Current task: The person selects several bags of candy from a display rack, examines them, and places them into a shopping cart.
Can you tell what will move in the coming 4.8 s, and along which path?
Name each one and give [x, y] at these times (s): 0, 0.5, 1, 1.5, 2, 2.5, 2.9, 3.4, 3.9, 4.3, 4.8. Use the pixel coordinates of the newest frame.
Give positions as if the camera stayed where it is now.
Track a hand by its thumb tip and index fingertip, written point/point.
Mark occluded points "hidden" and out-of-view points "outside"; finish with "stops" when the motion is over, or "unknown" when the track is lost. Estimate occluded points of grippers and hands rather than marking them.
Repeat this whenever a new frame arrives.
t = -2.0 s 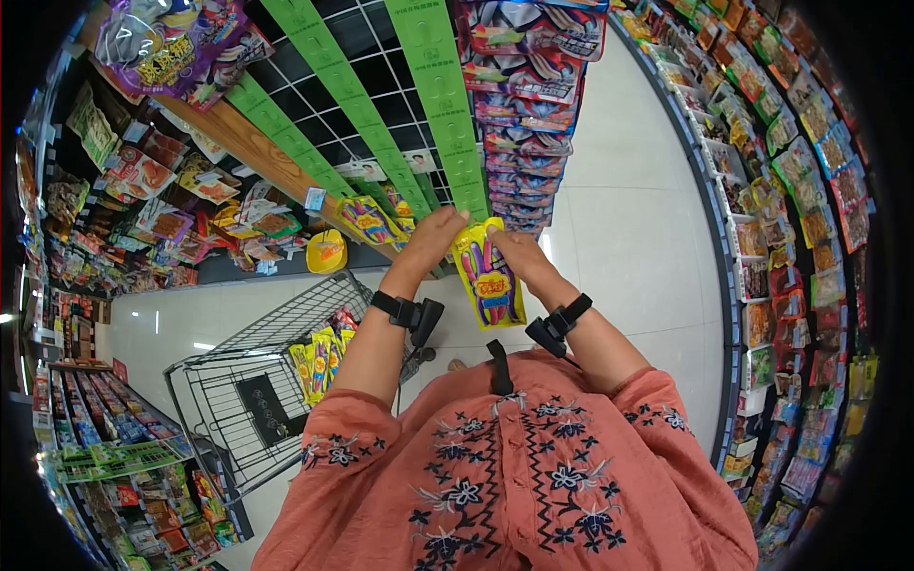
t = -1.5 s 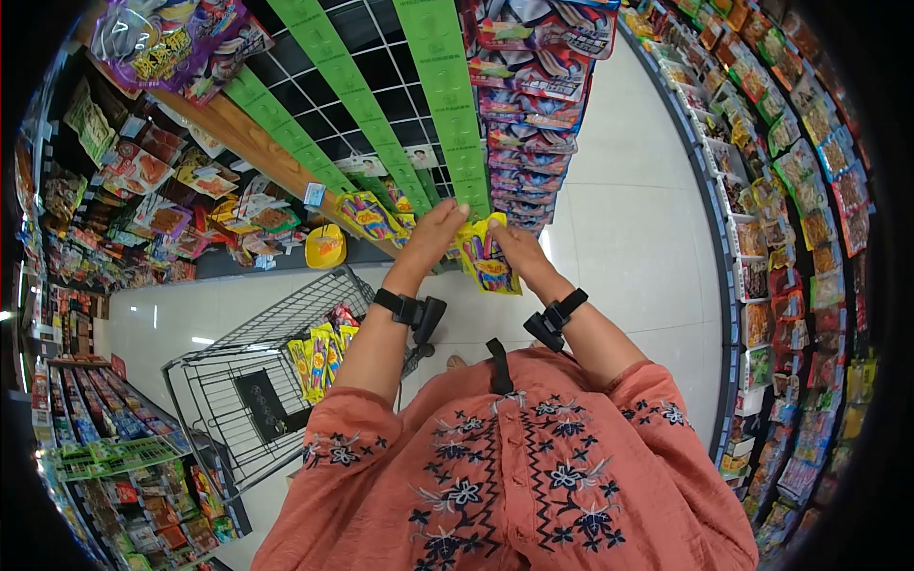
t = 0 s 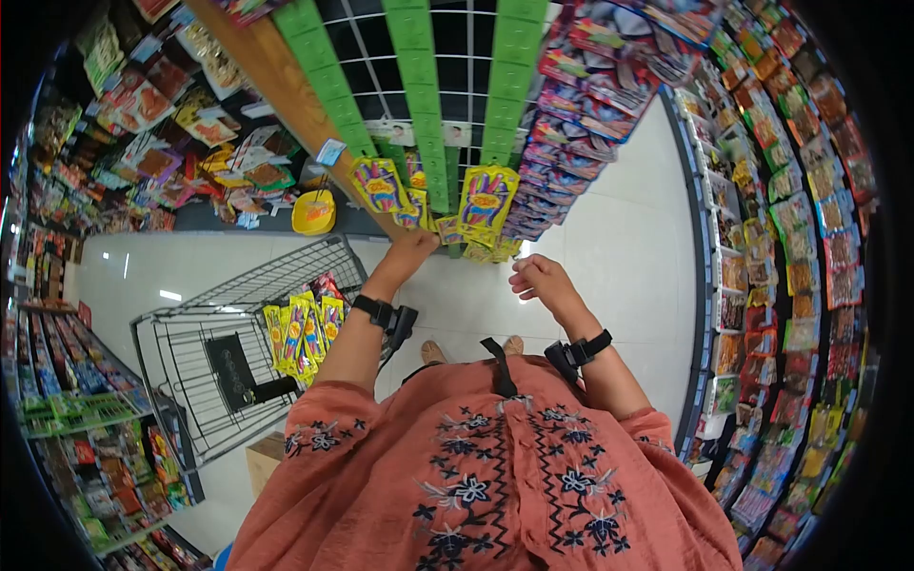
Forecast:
yellow Chupa Chups candy bag: hidden [297, 315] [297, 315] [298, 318] [303, 327] [314, 256] [479, 212] [536, 218] [544, 228] [545, 233] [481, 238]
left hand: [437, 240]/[433, 243] [306, 332]/[303, 320] [296, 331]/[296, 330] [302, 323]/[288, 323] [302, 329]/[294, 326] [300, 255]/[302, 246] [457, 199]/[462, 192] [519, 201]/[522, 195] [526, 210]/[532, 204] [528, 216]/[533, 212] [490, 211]/[508, 212]
right hand: [523, 264]/[516, 271] [466, 277]/[460, 284] [428, 297]/[428, 307] [438, 315]/[439, 322] [442, 308]/[441, 314] [406, 240]/[400, 241] [522, 227]/[507, 229] [574, 237]/[562, 237] [581, 247]/[563, 237] [583, 249]/[566, 239] [532, 284]/[516, 247]

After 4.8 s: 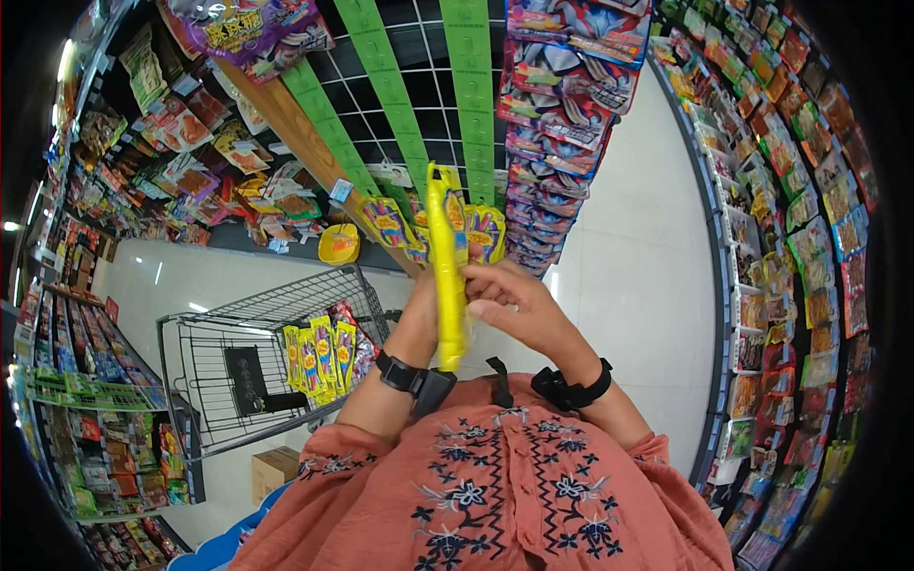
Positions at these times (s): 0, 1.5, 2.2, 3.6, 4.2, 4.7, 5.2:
yellow Chupa Chups candy bag: [446, 268] [491, 274] [493, 280] [482, 228] stops
left hand: [456, 245]/[477, 247] [470, 184]/[476, 193] [472, 193]/[480, 201] [459, 192]/[455, 189] [399, 334]/[396, 337] [301, 334]/[306, 338] [324, 348]/[315, 351]
right hand: [477, 307]/[467, 275] [500, 244]/[490, 252] [502, 248]/[490, 258] [515, 267]/[513, 275] [488, 314]/[487, 321] [442, 320]/[443, 328] [431, 347]/[437, 355]

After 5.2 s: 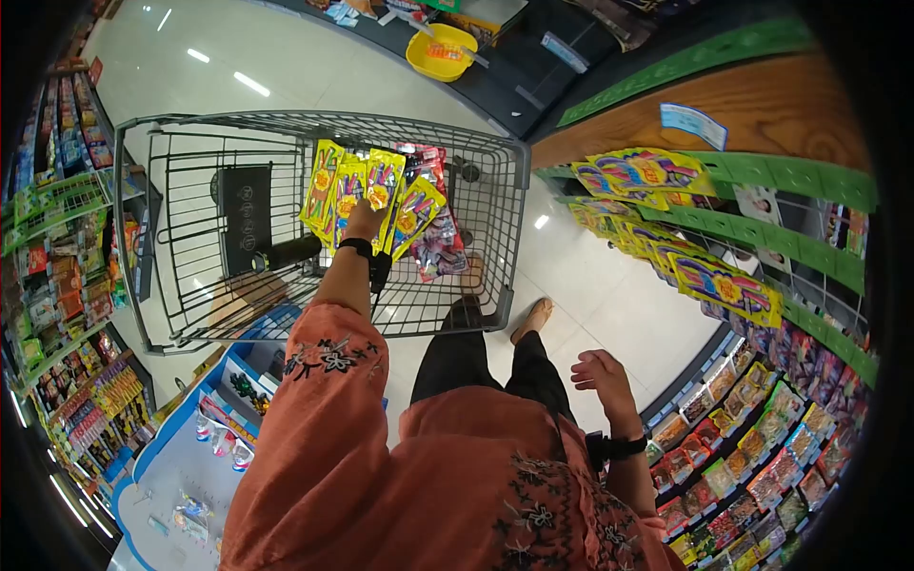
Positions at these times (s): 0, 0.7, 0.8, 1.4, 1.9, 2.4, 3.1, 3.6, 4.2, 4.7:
yellow Chupa Chups candy bag: [411, 218] [432, 212] [430, 218] [407, 274] [745, 446] [767, 448] [766, 449] [763, 466] [745, 426] [740, 429]
left hand: [386, 210]/[367, 204] [429, 202]/[417, 187] [425, 201]/[421, 197] [422, 277]/[406, 270] [763, 447]/[775, 412] [775, 466]/[776, 431] [756, 435]/[751, 427] [745, 439]/[746, 449] [735, 409]/[724, 386] [778, 411]/[763, 399]
right hand: [589, 356]/[582, 358] [593, 359]/[584, 360] [598, 365]/[588, 365] [631, 365]/[623, 349] [743, 449]/[763, 396] [779, 452]/[778, 434] [751, 505]/[758, 474] [712, 535]/[713, 518] [756, 469]/[751, 445] [759, 431]/[747, 417]

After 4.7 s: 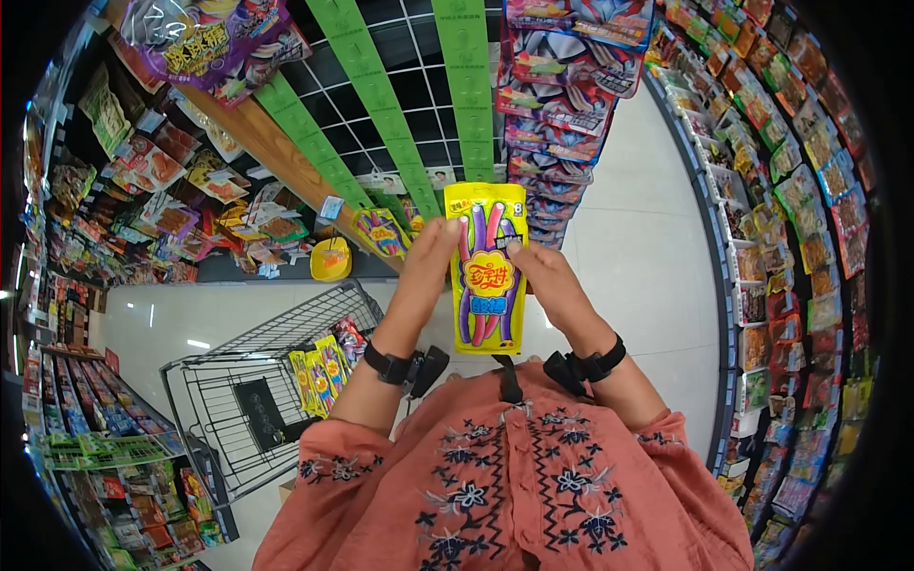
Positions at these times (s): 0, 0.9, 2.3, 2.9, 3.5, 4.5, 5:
yellow Chupa Chups candy bag: [487, 268] [493, 258] [489, 247] [492, 244] [491, 252] [488, 210] [484, 206]
left hand: [452, 224]/[467, 235] [451, 152]/[458, 150] [464, 153]/[472, 167] [471, 158]/[469, 179] [471, 162]/[471, 180] [466, 185]/[464, 180] [440, 275]/[440, 281]
right hand: [512, 246]/[495, 257] [522, 230]/[503, 240] [512, 216]/[494, 228] [517, 213]/[498, 228] [515, 217]/[496, 232] [523, 226]/[518, 226] [517, 277]/[513, 287]

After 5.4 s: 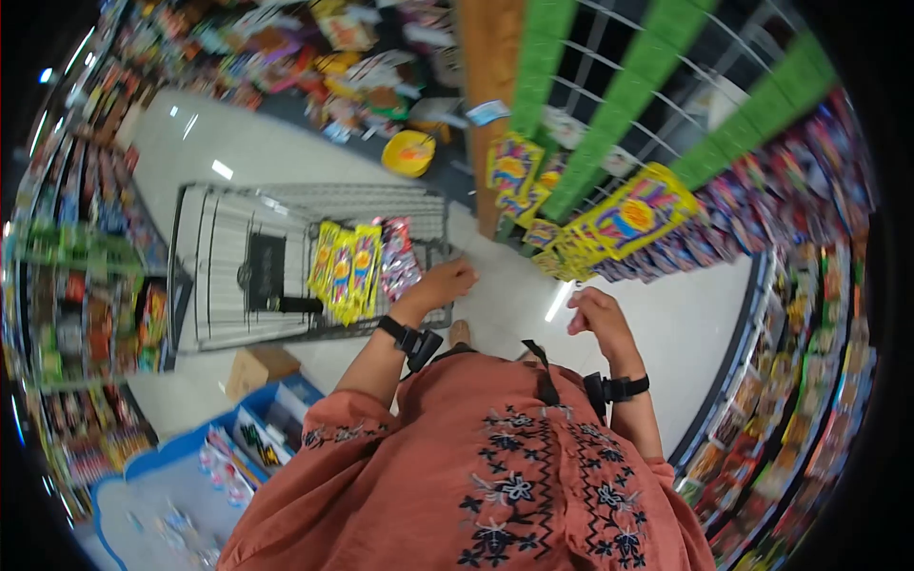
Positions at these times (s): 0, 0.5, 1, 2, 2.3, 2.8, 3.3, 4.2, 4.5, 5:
yellow Chupa Chups candy bag: [364, 263] [364, 263] [364, 263] [364, 263] [379, 259] [365, 250] [343, 236] [649, 311] [697, 352] [678, 360]
left hand: [475, 277]/[470, 279] [385, 255]/[386, 261] [346, 270]/[338, 274] [374, 275]/[367, 277] [391, 276]/[371, 270] [380, 269]/[375, 271] [344, 243]/[354, 236] [613, 282]/[616, 270] [680, 328]/[678, 309] [659, 337]/[659, 314]
right hand: [577, 298]/[572, 307] [534, 276]/[526, 276] [506, 288]/[502, 296] [515, 305]/[512, 311] [515, 311]/[510, 317] [471, 289]/[468, 293] [364, 240]/[362, 241] [666, 312]/[651, 300] [710, 344]/[695, 330] [693, 343]/[679, 331]

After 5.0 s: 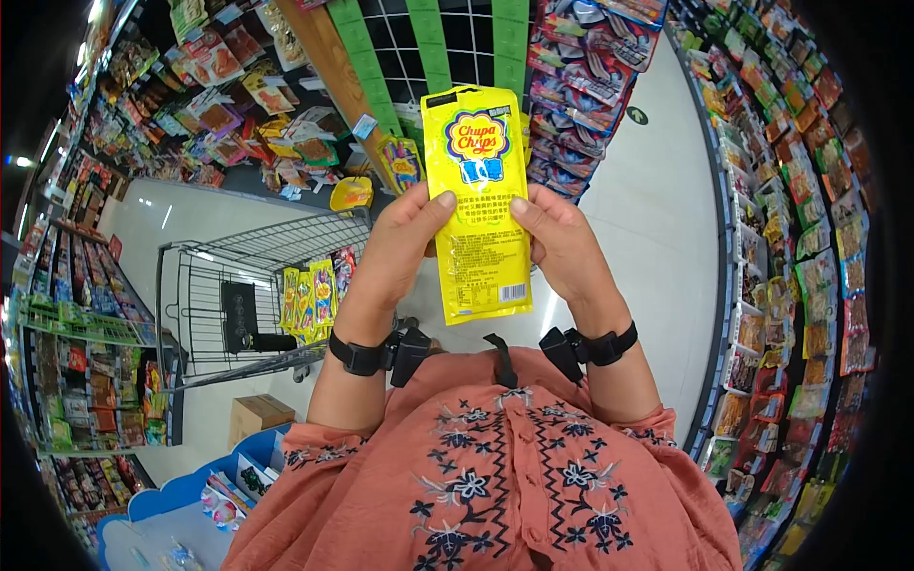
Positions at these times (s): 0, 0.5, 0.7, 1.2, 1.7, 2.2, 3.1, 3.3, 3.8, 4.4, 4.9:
yellow Chupa Chups candy bag: [478, 206] [464, 207] [474, 201] [513, 209] [493, 231] [513, 203] [497, 139] [500, 136] [500, 127] [499, 136] [497, 136]
left hand: [449, 194]/[465, 188] [438, 204]/[452, 191] [451, 206]/[465, 193] [524, 233]/[521, 207] [485, 158]/[490, 149] [513, 140]/[519, 143] [482, 67]/[494, 74] [489, 59]/[494, 62] [497, 59]/[500, 70] [498, 61]/[500, 73] [493, 85]/[492, 84]
right hand: [517, 201]/[501, 199] [517, 212]/[501, 200] [529, 214]/[514, 196] [533, 206]/[499, 200] [517, 219]/[487, 222] [543, 175]/[520, 175] [532, 107]/[508, 122] [538, 103]/[510, 117] [531, 93]/[509, 104] [530, 104]/[507, 116] [519, 125]/[515, 133]

